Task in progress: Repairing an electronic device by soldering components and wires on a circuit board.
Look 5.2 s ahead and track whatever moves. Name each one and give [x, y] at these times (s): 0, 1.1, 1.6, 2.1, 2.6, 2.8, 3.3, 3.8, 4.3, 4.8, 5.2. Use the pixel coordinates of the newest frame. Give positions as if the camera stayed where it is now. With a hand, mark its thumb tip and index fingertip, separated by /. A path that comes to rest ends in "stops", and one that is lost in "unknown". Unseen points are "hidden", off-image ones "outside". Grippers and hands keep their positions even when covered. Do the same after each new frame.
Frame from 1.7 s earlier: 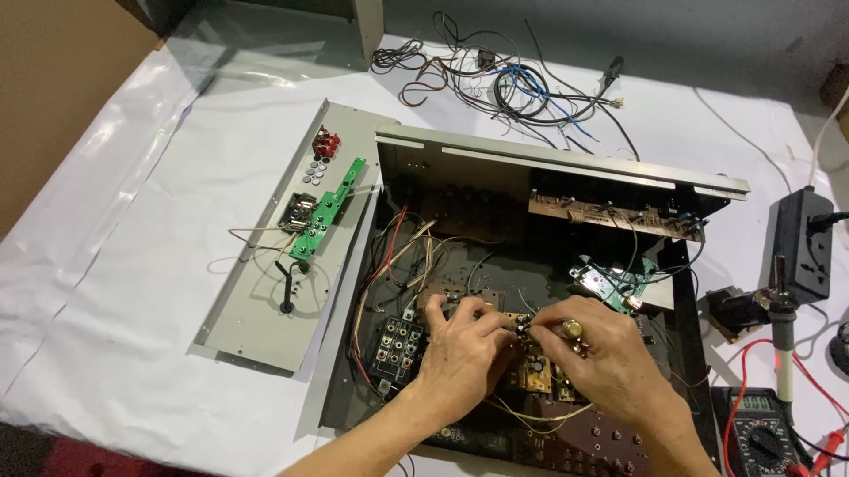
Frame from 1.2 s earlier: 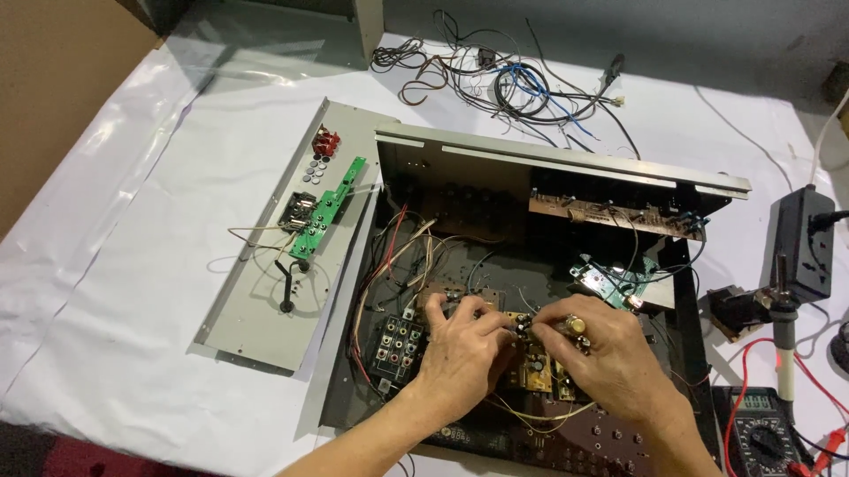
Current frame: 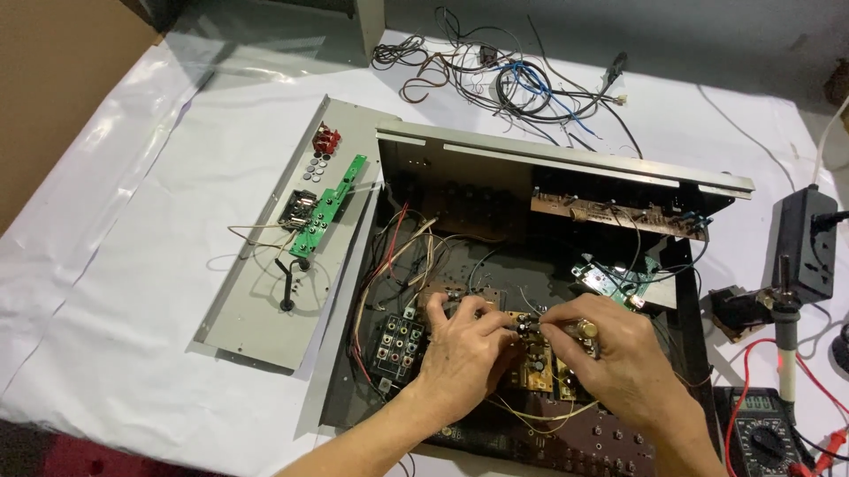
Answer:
clear tester screwdriver with brass cap: [589, 338] [582, 332] [581, 336] [587, 333] [603, 346] [594, 344] [588, 350] [576, 352] [582, 349] [576, 352] [582, 345]

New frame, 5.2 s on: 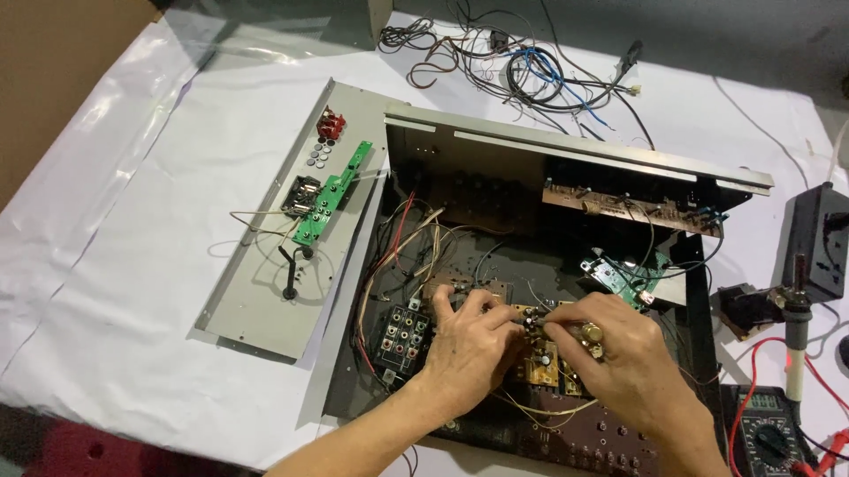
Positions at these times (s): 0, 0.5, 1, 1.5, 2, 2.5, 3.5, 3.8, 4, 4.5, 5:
clear tester screwdriver with brass cap: [593, 342] [595, 333] [600, 333] [592, 330] [612, 341] [594, 336] [605, 344] [601, 344] [595, 341] [610, 337] [636, 369]
left hand: [517, 339]/[517, 332] [512, 343]/[513, 340] [511, 340]/[517, 334] [501, 342]/[512, 340] [512, 342]/[519, 333] [517, 340]/[517, 333] [511, 337]/[519, 329] [503, 340]/[516, 330] [510, 338]/[514, 332] [513, 338]/[515, 338] [529, 360]/[526, 347]
right hand: [551, 332]/[549, 327] [551, 325]/[549, 321] [554, 322]/[554, 316] [550, 321]/[549, 313] [558, 330]/[557, 324] [551, 327]/[550, 322] [558, 336]/[553, 330] [555, 336]/[547, 328] [549, 334]/[542, 329] [599, 342]/[587, 328] [627, 360]/[618, 366]

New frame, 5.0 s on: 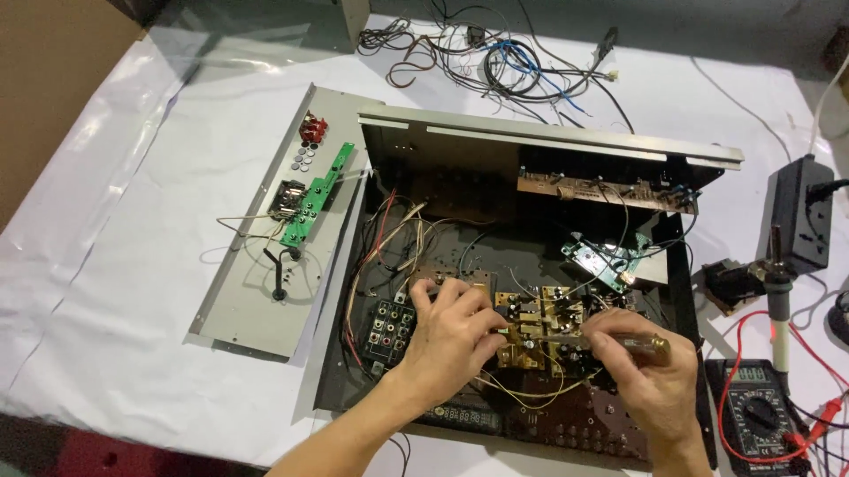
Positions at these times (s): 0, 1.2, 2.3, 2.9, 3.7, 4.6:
clear tester screwdriver with brass cap: [604, 342] [588, 328] [593, 328] stops
right hand: [595, 334]/[587, 340] [583, 321]/[574, 321] [589, 320]/[577, 320] [593, 317]/[578, 321] stops

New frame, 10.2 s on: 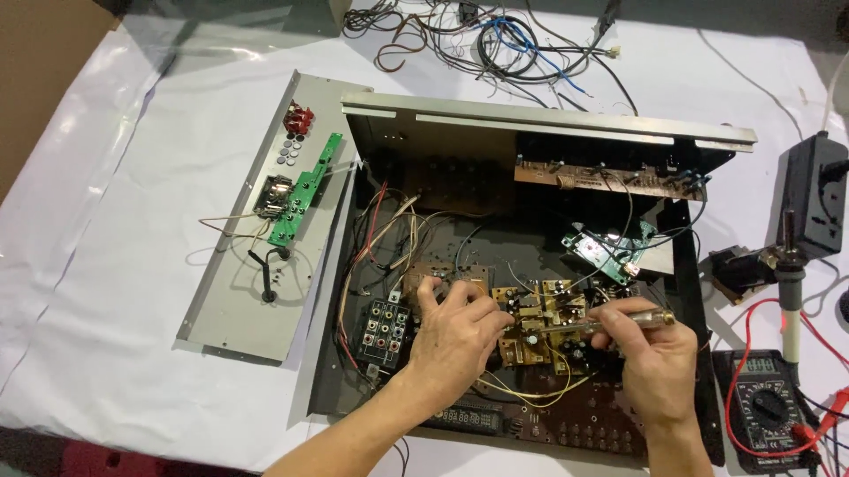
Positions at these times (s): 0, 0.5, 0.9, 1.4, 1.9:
clear tester screwdriver with brass cap: [609, 323] [618, 299] [584, 277] [578, 289] [573, 301]
left hand: [499, 331]/[509, 319] [495, 326]/[511, 317] [483, 302]/[496, 293] [494, 296]/[500, 291] [498, 300]/[507, 290]
right hand: [608, 311]/[593, 316] [610, 292]/[599, 293] [543, 283]/[541, 282] [536, 289]/[533, 286] [530, 299]/[529, 292]

